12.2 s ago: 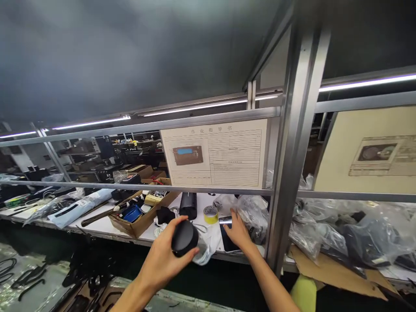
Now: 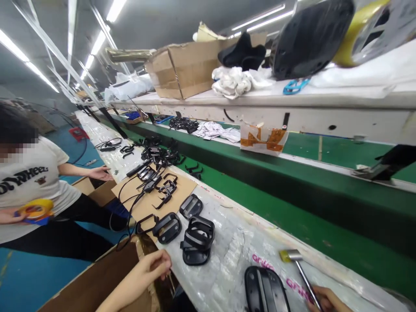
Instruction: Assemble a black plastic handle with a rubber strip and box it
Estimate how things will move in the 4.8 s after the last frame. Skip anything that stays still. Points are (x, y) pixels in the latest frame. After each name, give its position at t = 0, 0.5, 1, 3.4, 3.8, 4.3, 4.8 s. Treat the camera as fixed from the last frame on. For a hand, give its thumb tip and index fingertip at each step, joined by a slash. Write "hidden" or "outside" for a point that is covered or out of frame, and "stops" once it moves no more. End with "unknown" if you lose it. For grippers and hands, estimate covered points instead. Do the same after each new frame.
black plastic handle with oval base: (266, 291) (266, 291) (266, 291) (269, 249) (269, 249) (258, 239) hidden
black U-shaped rubber strip: hidden hidden hidden (285, 234) (280, 230) (299, 262) (321, 276)
black U-shaped rubber strip: (192, 170) (190, 169) (225, 187) (261, 199) stops
left hand: (173, 264)/(167, 276) (206, 177)/(203, 175) (223, 181)/(221, 176) (269, 230)/(274, 237) (267, 232)/(272, 233) (264, 224)/(274, 231) unknown

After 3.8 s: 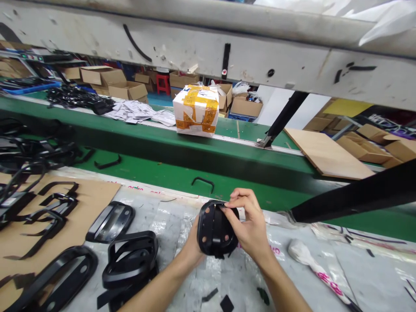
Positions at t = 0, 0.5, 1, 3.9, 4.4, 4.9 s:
black plastic handle with oval base: (217, 229) (206, 222) hidden (212, 256) (219, 257) (212, 256)
yellow-tipped mallet: (261, 263) (261, 263) (261, 263) hidden hidden (250, 304)
black U-shaped rubber strip: (224, 205) (244, 230) (253, 227) (273, 238) stops
right hand: (228, 205)/(228, 207) (250, 201)/(254, 201) (256, 208)/(255, 209) unknown

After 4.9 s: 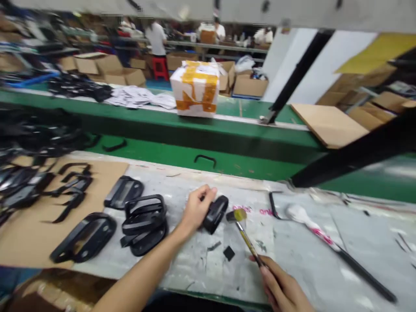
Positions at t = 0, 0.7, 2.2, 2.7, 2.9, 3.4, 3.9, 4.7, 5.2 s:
black plastic handle with oval base: (215, 214) (222, 210) (221, 212) (217, 222) (221, 228) (234, 207) (216, 206) (218, 208) (215, 211)
yellow-tipped mallet: (248, 243) (245, 243) (237, 249) (274, 201) (244, 185) (254, 188) (238, 239) (236, 246) (241, 248)
left hand: (215, 188)/(208, 201) (215, 196)/(205, 208) (217, 199)/(204, 215) (215, 188)/(200, 208) (217, 188)/(206, 212) (233, 236)/(227, 230) (210, 192)/(202, 207) (210, 195)/(201, 213) (210, 195)/(203, 212)
right hand: (260, 265)/(249, 258) (261, 275)/(252, 249) (245, 279)/(240, 251) (262, 230)/(263, 225) (236, 219)/(241, 213) (249, 206)/(247, 211) (250, 265)/(240, 255) (245, 269)/(238, 251) (244, 271)/(241, 258)

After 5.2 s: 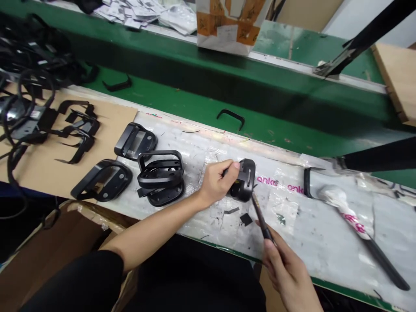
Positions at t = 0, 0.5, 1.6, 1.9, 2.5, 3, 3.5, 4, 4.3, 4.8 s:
black plastic handle with oval base: (243, 180) (239, 179) (262, 181) (258, 173) (294, 308) outside outside outside outside (286, 305)
yellow-tipped mallet: (261, 218) hidden (294, 168) (288, 180) (290, 202) stops
left hand: (240, 162)/(226, 179) (235, 155)/(221, 172) (249, 154)/(243, 171) (239, 142)/(236, 166) (271, 269)/(261, 306) (258, 251)/(264, 303) outside unknown

